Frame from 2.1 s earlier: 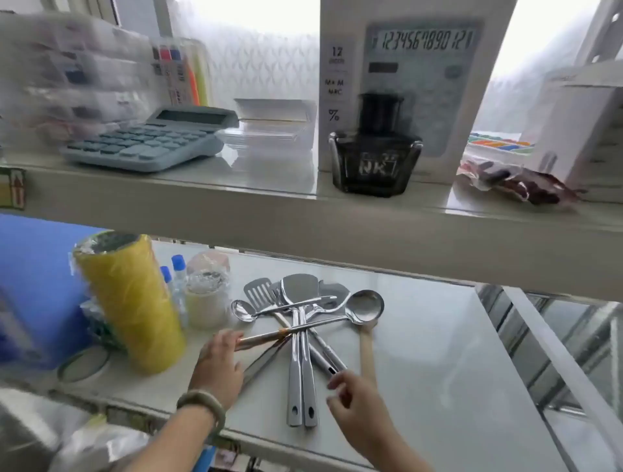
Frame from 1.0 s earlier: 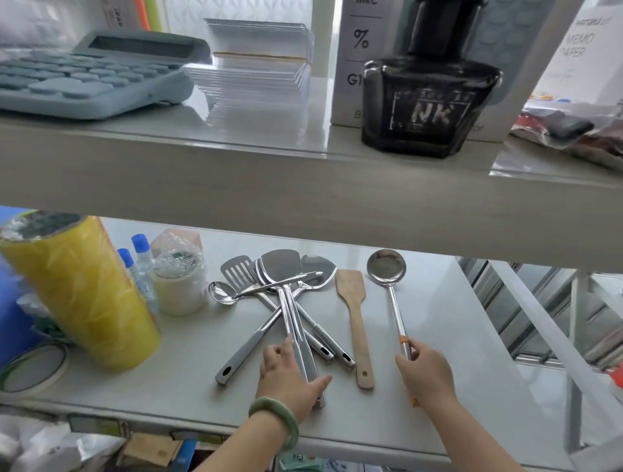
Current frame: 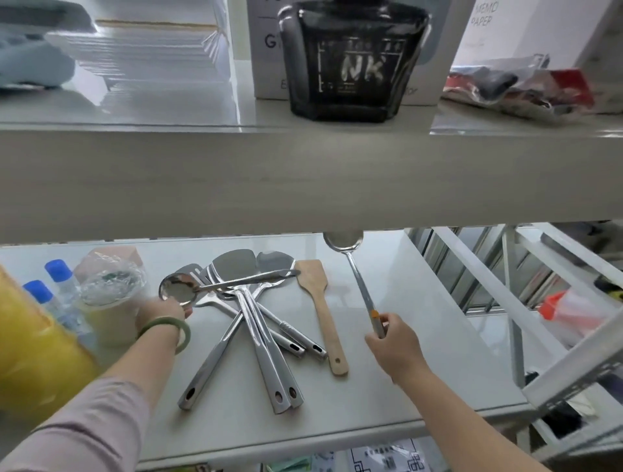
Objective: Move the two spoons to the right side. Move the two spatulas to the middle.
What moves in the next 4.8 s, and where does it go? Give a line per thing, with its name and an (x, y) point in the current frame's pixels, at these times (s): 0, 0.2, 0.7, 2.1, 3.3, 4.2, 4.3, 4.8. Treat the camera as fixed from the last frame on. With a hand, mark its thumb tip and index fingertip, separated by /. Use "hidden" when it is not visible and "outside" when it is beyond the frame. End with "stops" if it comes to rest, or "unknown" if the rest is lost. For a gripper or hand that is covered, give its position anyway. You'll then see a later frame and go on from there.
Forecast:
large steel ladle with orange-trimmed handle: (366, 295) (334, 271) (364, 288) (413, 297) stops
small steel ladle: (229, 284) (277, 297) (352, 299) (409, 307) stops
solid steel spatula: (256, 333) (256, 333) (256, 333) (266, 334) (351, 280) (373, 304) stops
solid steel spatula: (232, 329) (232, 329) hidden (269, 328) (338, 280) (356, 307) stops
solid steel spatula: (266, 330) (266, 330) (266, 330) (280, 327) (361, 279) (389, 304) stops
left hand: (169, 301)/(174, 303) (219, 272)/(227, 284) (288, 275)/(296, 288) (254, 354)/(259, 345) (361, 310)/(371, 309) (339, 327)/(332, 304) (312, 330)/(296, 308) (284, 343)/(275, 342)
right hand: (371, 333)/(373, 323) (349, 310)/(347, 309) (383, 336)/(375, 330) (259, 365)/(267, 371) (350, 329)/(349, 307) (375, 329)/(376, 300) (360, 330)/(349, 303) (311, 354)/(304, 353)

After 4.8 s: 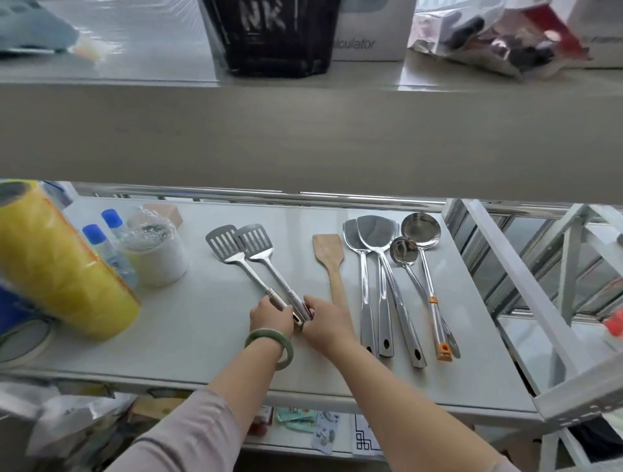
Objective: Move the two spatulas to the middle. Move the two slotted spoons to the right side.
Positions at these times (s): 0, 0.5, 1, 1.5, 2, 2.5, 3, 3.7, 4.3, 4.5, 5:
large steel ladle with orange-trimmed handle: (429, 282) (429, 282) (429, 282) (429, 282) (428, 285) (426, 287) (440, 291) stops
wooden spatula: (336, 282) (336, 282) (336, 282) (336, 282) (334, 282) (347, 278) stops
solid steel spatula: (382, 287) (382, 287) (382, 287) (382, 287) (382, 287) (382, 287) (382, 287) (377, 284) (388, 274) (381, 265) (273, 268)
solid steel spatula: (365, 287) (365, 287) (365, 287) (365, 287) (365, 287) (365, 287) (365, 287) (388, 285) (394, 274) (389, 266) (282, 269)
solid steel spatula: (395, 289) (395, 289) (395, 289) (395, 289) (395, 289) (395, 289) (395, 289) (402, 288) (403, 272) (400, 265) (289, 269)
slotted steel turner: (255, 277) (293, 261) (341, 278) (338, 278) (339, 277) (354, 272) (358, 274) (346, 272) stops
slotted steel turner: (278, 276) (298, 262) (346, 279) (352, 281) (352, 279) (368, 274) (371, 275) (359, 273) stops
left hand: (287, 307)/(281, 305) (305, 298)/(313, 304) (348, 313)/(351, 327) (360, 317)/(346, 315) (365, 323)/(345, 289) (373, 316)/(362, 284) (385, 330)/(379, 305) (390, 312)/(380, 312) (385, 308)/(397, 320) (380, 300)/(386, 294) (275, 304)/(280, 297)
right hand: (309, 321)/(301, 318) (317, 324)/(312, 297) (358, 337)/(351, 313) (373, 326)/(372, 297) (428, 324)/(434, 298) (429, 328)/(436, 299) (411, 320)/(409, 289) (397, 318)/(393, 315) (400, 307)/(394, 301) (393, 301)/(384, 288) (283, 309)/(274, 293)

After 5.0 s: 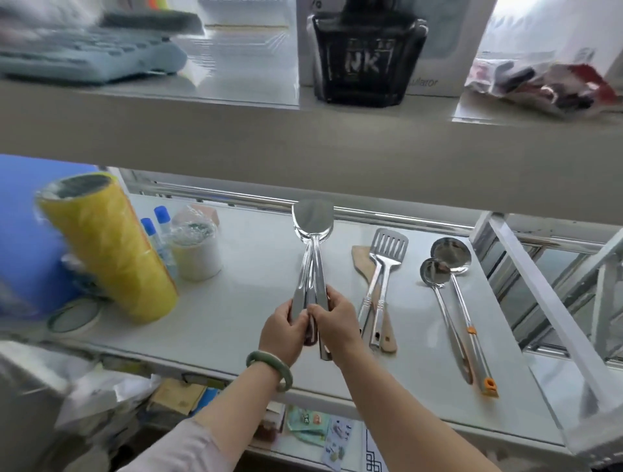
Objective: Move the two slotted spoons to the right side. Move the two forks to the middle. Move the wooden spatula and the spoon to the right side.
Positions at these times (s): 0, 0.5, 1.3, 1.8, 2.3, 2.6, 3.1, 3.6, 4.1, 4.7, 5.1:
large steel ladle with orange-trimmed handle: (466, 313) (466, 313) (466, 313) (466, 313) (466, 313) (466, 313) (466, 313) (466, 313) (466, 313) (465, 310) (485, 311)
small steel ladle: (448, 320) (448, 320) (448, 320) (448, 320) (448, 320) (448, 320) (448, 320) (448, 320) (448, 320) (451, 318) (474, 319)
wooden spatula: (376, 296) (376, 296) (376, 296) (376, 296) (387, 297) (411, 302) (408, 300) (408, 300) (408, 300) (417, 305) (432, 305)
solid steel spatula: (304, 272) (249, 277) (231, 274) stops
solid steel spatula: (311, 274) (257, 278) stops
solid steel spatula: (319, 274) (264, 279) (269, 287) stops
slotted steel turner: (373, 283) (373, 283) (373, 283) (373, 283) (380, 287) (405, 291) (374, 287) (308, 278) stops
slotted steel turner: (384, 287) (384, 287) (384, 287) (381, 287) (393, 290) (414, 297) (392, 280) (340, 279) (339, 286) stops
left hand: (305, 306)/(309, 299) (241, 303)/(246, 299) (237, 297)/(230, 275) (350, 324)/(341, 299) (383, 329)/(368, 332) (401, 339)/(387, 341) (362, 323)/(351, 327) (304, 312)/(293, 305) (328, 311)/(314, 287) (440, 356)/(425, 317) (454, 361)/(442, 323)
right hand: (312, 311)/(304, 295) (250, 307)/(245, 294) (284, 297)/(302, 284) (371, 323)/(374, 312) (394, 327)/(395, 329) (408, 334)/(412, 337) (386, 312)/(394, 318) (334, 310)/(341, 316) (362, 299)/(372, 291) (460, 344)/(471, 331) (472, 345)/(488, 350)

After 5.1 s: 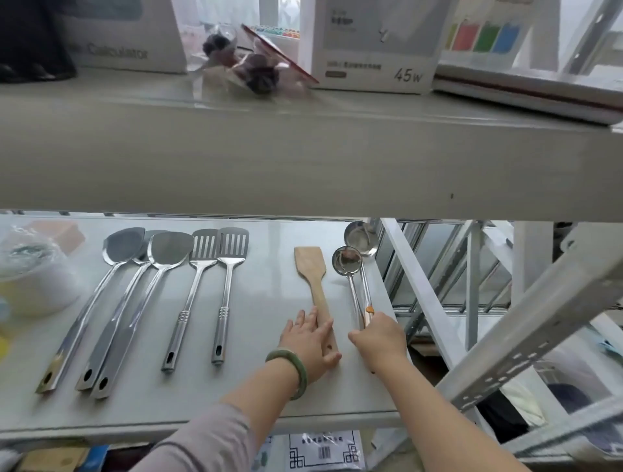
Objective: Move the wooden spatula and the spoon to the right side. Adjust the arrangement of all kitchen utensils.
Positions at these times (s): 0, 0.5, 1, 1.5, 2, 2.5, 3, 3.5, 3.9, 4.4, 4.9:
large steel ladle with orange-trimmed handle: (367, 294) (298, 281) (286, 277) (281, 287) (295, 294) stops
small steel ladle: (357, 304) (287, 294) (267, 307) (301, 300) (309, 299) (319, 312) stops
wooden spatula: (318, 297) (338, 305) stops
solid steel spatula: (121, 307) (121, 307) (121, 307) (121, 307) (121, 307) (121, 307) (127, 295) (147, 292) (140, 298) (140, 298) (128, 300)
solid steel spatula: (142, 309) (142, 309) (142, 309) (142, 309) (142, 309) (142, 309) (145, 297) (163, 294) (168, 299) (205, 295) (223, 294)
left hand: (338, 349)/(330, 313) (280, 328)/(296, 314) (263, 346)/(274, 336) (263, 348)/(272, 357) (227, 323)/(240, 304) (81, 338)/(82, 316) (76, 334)/(85, 309) (77, 331)/(86, 302) (119, 328)/(123, 302) (129, 341)/(141, 314) (111, 347)/(125, 318)
right hand: (354, 331)/(368, 332) (283, 322)/(290, 319) (271, 314)/(272, 316) (269, 320)/(277, 309) (267, 316)/(289, 296) (124, 337)/(141, 301) (88, 339)/(111, 307) (116, 333)/(133, 301) (148, 318)/(155, 300) (184, 314)/(193, 292) (200, 312)/(213, 291)

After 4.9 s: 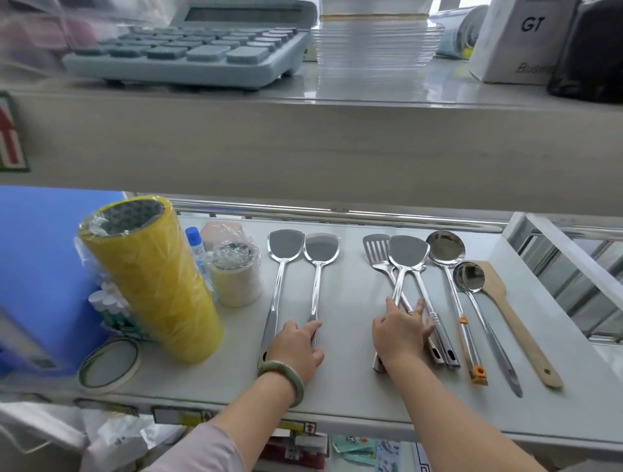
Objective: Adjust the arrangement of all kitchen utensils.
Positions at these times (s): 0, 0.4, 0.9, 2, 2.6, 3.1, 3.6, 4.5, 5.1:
large steel ladle with orange-trimmed handle: (458, 305) (458, 305) (458, 305) (458, 305) (458, 305) (458, 305) (484, 315) (491, 316) (496, 316)
small steel ladle: (487, 325) (487, 325) (487, 325) (487, 325) (487, 325) (498, 335) (533, 340) (543, 338) (550, 349)
wooden spatula: (515, 321) (515, 321) (515, 321) (515, 321) (515, 321) (515, 321) (515, 321) (515, 321) (578, 339)
solid steel spatula: (395, 300) (356, 301) stops
slotted steel turner: (427, 300) (427, 300) (427, 300) (452, 299) (459, 301) (466, 302) stops
left hand: (319, 341)/(320, 315) (322, 339)/(321, 312) (320, 336)/(320, 310) (430, 346)/(412, 324) (427, 341)/(409, 315) (494, 339)/(473, 314) (543, 364)/(515, 330) (541, 373)/(509, 329) (541, 371)/(510, 333)
right hand: (387, 316)/(389, 297) (350, 321)/(353, 298) (357, 308)/(363, 291) (465, 333)/(464, 335) (469, 333)/(473, 337) (518, 334)/(526, 330) (553, 344)/(550, 340) (546, 343)/(560, 351) (601, 368)/(593, 352)

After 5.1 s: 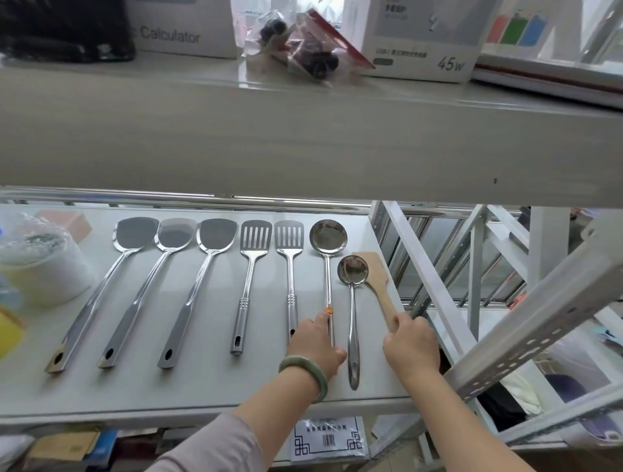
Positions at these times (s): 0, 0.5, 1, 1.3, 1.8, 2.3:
left hand: (340, 341)/(327, 308) (343, 341)/(326, 311) (346, 341)/(329, 312) (350, 340)/(331, 311) (300, 332)/(297, 310) (301, 338)/(289, 310)
right hand: (397, 332)/(399, 318) (363, 326)/(362, 325) (360, 326)/(364, 330) (357, 325)/(362, 331) (342, 319)/(364, 333) (340, 317)/(361, 325)

